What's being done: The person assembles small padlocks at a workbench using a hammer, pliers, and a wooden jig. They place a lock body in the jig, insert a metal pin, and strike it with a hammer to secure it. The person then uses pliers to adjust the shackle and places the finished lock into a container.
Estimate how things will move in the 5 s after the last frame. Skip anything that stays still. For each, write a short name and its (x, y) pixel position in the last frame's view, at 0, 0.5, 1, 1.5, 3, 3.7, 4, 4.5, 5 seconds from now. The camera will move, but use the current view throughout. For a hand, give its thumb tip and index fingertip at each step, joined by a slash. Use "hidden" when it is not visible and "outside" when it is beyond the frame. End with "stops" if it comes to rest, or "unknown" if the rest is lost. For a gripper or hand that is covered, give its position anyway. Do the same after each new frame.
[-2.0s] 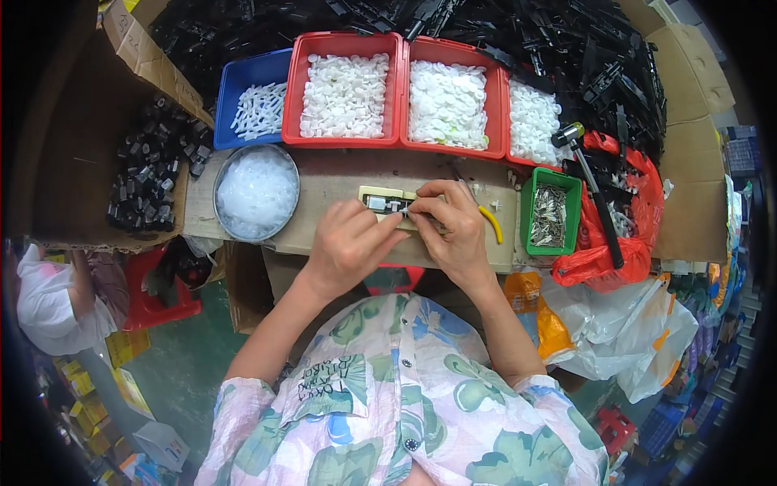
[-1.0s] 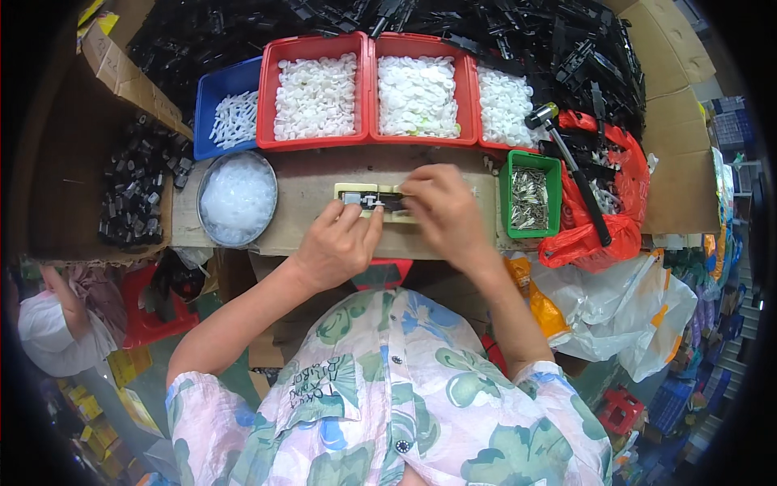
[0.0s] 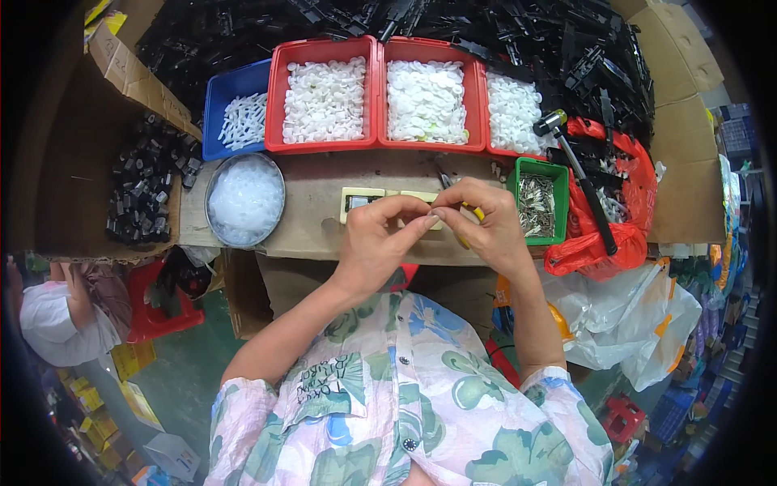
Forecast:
small white gear on metal pin: (433, 214) (424, 209) (420, 219) (401, 206) hidden (391, 205) stops
white plastic peg: hidden hidden hidden hidden hidden hidden (232, 93) (243, 167) (280, 181)
grey plunger with metal spring: hidden hidden hidden hidden hidden (616, 181) (609, 182) (602, 173) (605, 176)
left hand: (427, 222)/(426, 212) (415, 220)/(413, 206) (420, 236)/(419, 205) (387, 238)/(389, 215) (362, 221)/(368, 201) (260, 109)/(256, 104) (236, 95)/(233, 99) (236, 175)/(237, 165) (273, 186)/(272, 181)
right hand: (441, 209)/(442, 203) (431, 218)/(432, 209) (431, 228)/(434, 217) (411, 209)/(414, 205) (594, 192)/(602, 191) (617, 182)/(621, 179) (612, 184)/(616, 180) (603, 175)/(608, 169) (606, 180)/(613, 174)

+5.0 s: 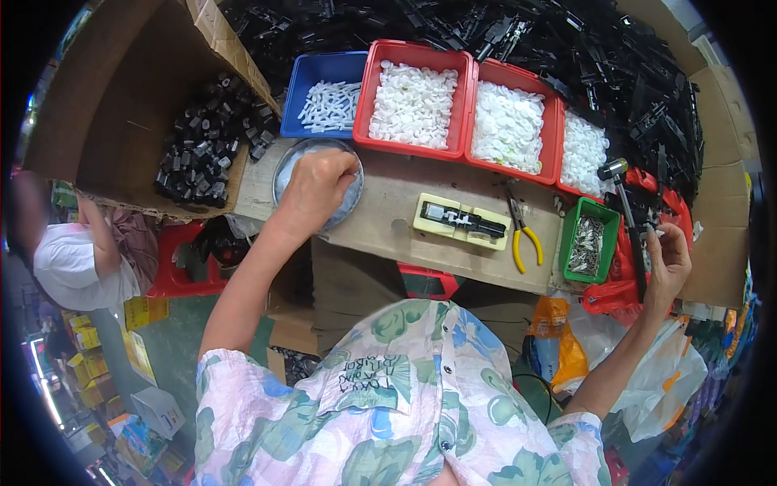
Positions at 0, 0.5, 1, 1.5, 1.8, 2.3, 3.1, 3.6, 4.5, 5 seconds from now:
flat black plastic cover: hidden hidden hidden hidden hidden hidden hidden hidden (590, 109) (516, 194)
white plastic peg: (357, 173) (333, 204) (308, 237) (446, 235) (448, 235) (456, 237) (457, 221) hidden hidden hidden
grey plunger with metal spring: (652, 228) (625, 230) (600, 226) (488, 239) (484, 243) (488, 246) (487, 228) (492, 227) stops
left hand: (349, 176)/(349, 170) (328, 223)/(335, 214) (297, 247)/(299, 240) (429, 236)/(427, 224) (435, 237)/(432, 227) (444, 242)/(444, 232) (459, 228)/(466, 208) (466, 225)/(471, 216) (466, 220)/(469, 210) (473, 196)/(474, 180)
right hand: (652, 233)/(659, 227) (621, 233)/(630, 227) (595, 229)/(604, 222) (485, 245)/(489, 231) (485, 254)/(491, 245) (488, 255)/(488, 241) (502, 229)/(501, 225) (497, 233)/(507, 228) (584, 114)/(588, 97) (506, 201)/(508, 175)

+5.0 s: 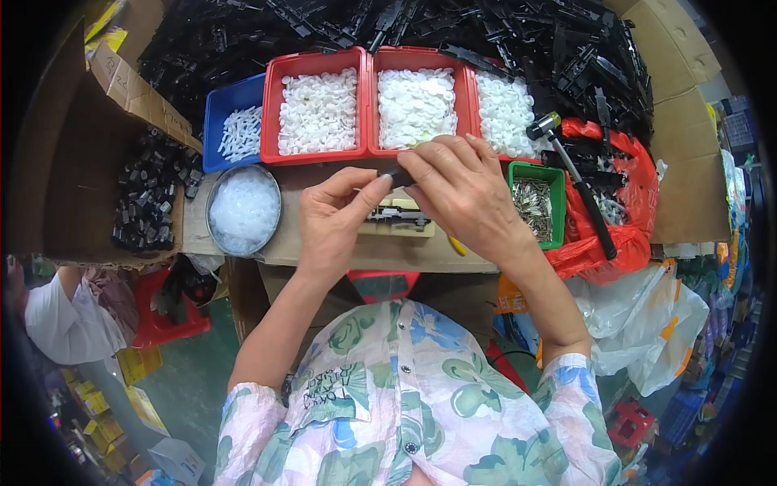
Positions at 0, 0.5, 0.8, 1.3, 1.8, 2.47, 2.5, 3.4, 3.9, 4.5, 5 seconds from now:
small mallet with black handle: (574, 175) (574, 175) (574, 175) (574, 175) (574, 170) (468, 250) (475, 253) (452, 252) (457, 247) (433, 238) (438, 260)
flat black plastic cover: (401, 177) (370, 214) (367, 213) (371, 214) (382, 222) stops
left hand: (382, 188)/(382, 173) (327, 193)/(329, 186) (330, 197)/(332, 189) (339, 210)/(335, 197) (395, 241)/(395, 212) (394, 234)/(392, 210) (394, 235)/(392, 210) (398, 235)/(393, 209) (405, 254)/(403, 223) (387, 248)/(386, 227) (373, 242)/(375, 223)
right hand: (420, 186)/(412, 159) (394, 229)/(395, 204) (390, 227)/(390, 205) (389, 229)/(389, 197) (567, 161)/(574, 153) (466, 241)/(463, 211) (472, 242)/(472, 210) (456, 240)/(452, 205) (443, 226)/(441, 179) (426, 223)/(425, 186) (433, 248)/(435, 225)

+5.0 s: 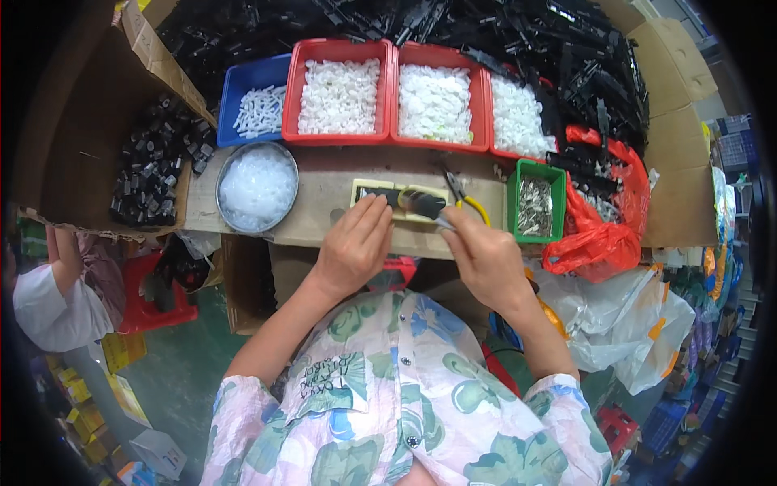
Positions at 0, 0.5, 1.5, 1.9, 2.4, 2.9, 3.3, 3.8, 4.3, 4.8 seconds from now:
small mallet with black handle: (461, 238) (494, 235) (563, 170) stops
yellow-handled pliers: (461, 198) (461, 198) (467, 198) (479, 211) (456, 232) (446, 246) (418, 242) (420, 261) (471, 201) (456, 197)
long black plastic housing: (393, 200) (393, 200) (406, 201) (411, 200) (407, 216) (380, 264) (357, 245) (368, 248) hidden hidden
flat black plastic cover: (392, 197) (392, 197) (401, 206) (402, 204) (402, 220) (377, 270) (356, 246) (372, 251) hidden hidden
left hand: (385, 227)/(390, 208) (399, 215)/(408, 195) (409, 218)/(404, 190) (411, 213)/(402, 199) (410, 227)/(407, 234) (386, 243)/(396, 277) (359, 254)/(373, 255) (376, 262)/(385, 253) (269, 294)/(263, 284) (267, 125)/(267, 110)
right hand: (447, 233)/(451, 211) (487, 226)/(489, 212) (472, 229)/(478, 220) (478, 244)/(473, 224) (469, 260)/(464, 247) (464, 271)/(457, 254) (439, 276)/(428, 246) (443, 284)/(434, 265) (480, 236)/(485, 215) (455, 170)/(458, 150)

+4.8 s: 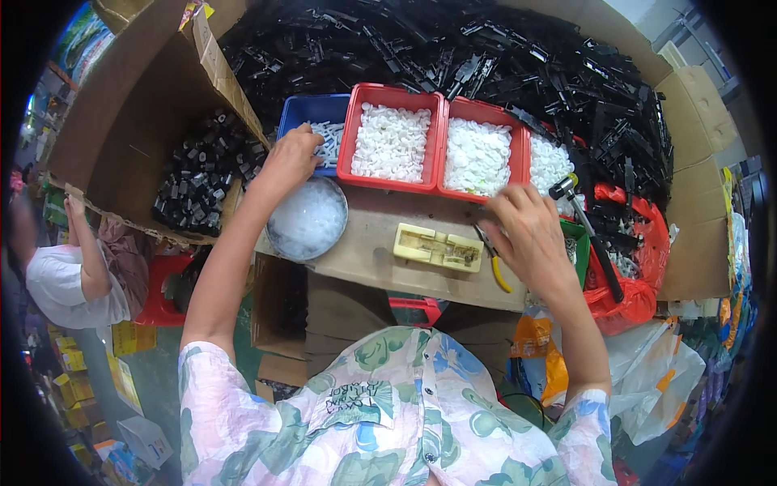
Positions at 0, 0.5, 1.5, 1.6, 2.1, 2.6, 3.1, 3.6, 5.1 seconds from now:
long black plastic housing: hidden hidden (451, 245) (449, 246) (427, 243) (437, 244) stops
small black and silver cylinder: hidden hidden hidden hidden (293, 225) (398, 244) (428, 248) (414, 240) (411, 238)
left hand: (318, 159)/(319, 144) (251, 194)/(254, 181) (246, 205)/(246, 177) (243, 209)/(243, 182) (295, 228)/(292, 205) (388, 243)/(386, 231) (411, 247)/(427, 242) (408, 234)/(406, 230) (409, 170)/(407, 169)
right hand: (489, 224)/(494, 206) (428, 72)/(426, 61) (469, 269)/(462, 254) (461, 266)/(457, 253) (445, 263)/(445, 256) (436, 267)/(435, 248) (425, 263)/(430, 237) (418, 251)/(423, 237) (552, 260)/(554, 258)

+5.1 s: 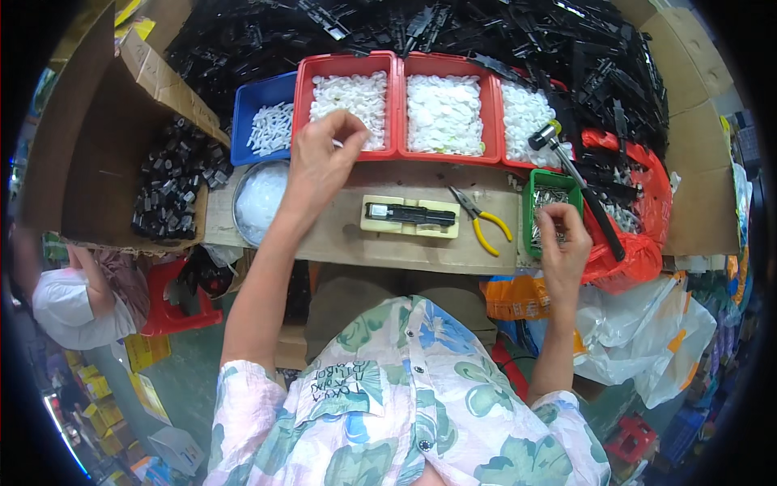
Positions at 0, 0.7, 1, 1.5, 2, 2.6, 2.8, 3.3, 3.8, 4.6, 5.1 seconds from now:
small white plastic gear: (365, 135) (413, 201) (423, 205) (415, 218) (397, 224) (397, 214) (395, 213) (388, 211) (395, 213) (395, 213) hidden
small metal pin: hidden (425, 211) (427, 210) (416, 226) (404, 225) (400, 217) (399, 217) hidden hidden hidden hidden
left hand: (367, 138)/(364, 137) (412, 198)/(411, 196) (417, 204)/(415, 198) (414, 232)/(413, 209) (403, 235)/(400, 216) (399, 236)/(391, 209) (392, 240)/(388, 216) (395, 240)/(394, 219) (420, 159)/(424, 144) (432, 128)/(432, 123) (452, 198)/(454, 187)
right hand: (541, 217)/(543, 214) (431, 218)/(436, 213) (428, 221)/(431, 214) (424, 220)/(430, 212) (407, 226)/(410, 218) (411, 219)/(414, 213) (410, 215)/(413, 208) (411, 214)/(413, 207) (545, 219)/(547, 210) (542, 214)/(545, 212) (541, 211)/(544, 210)

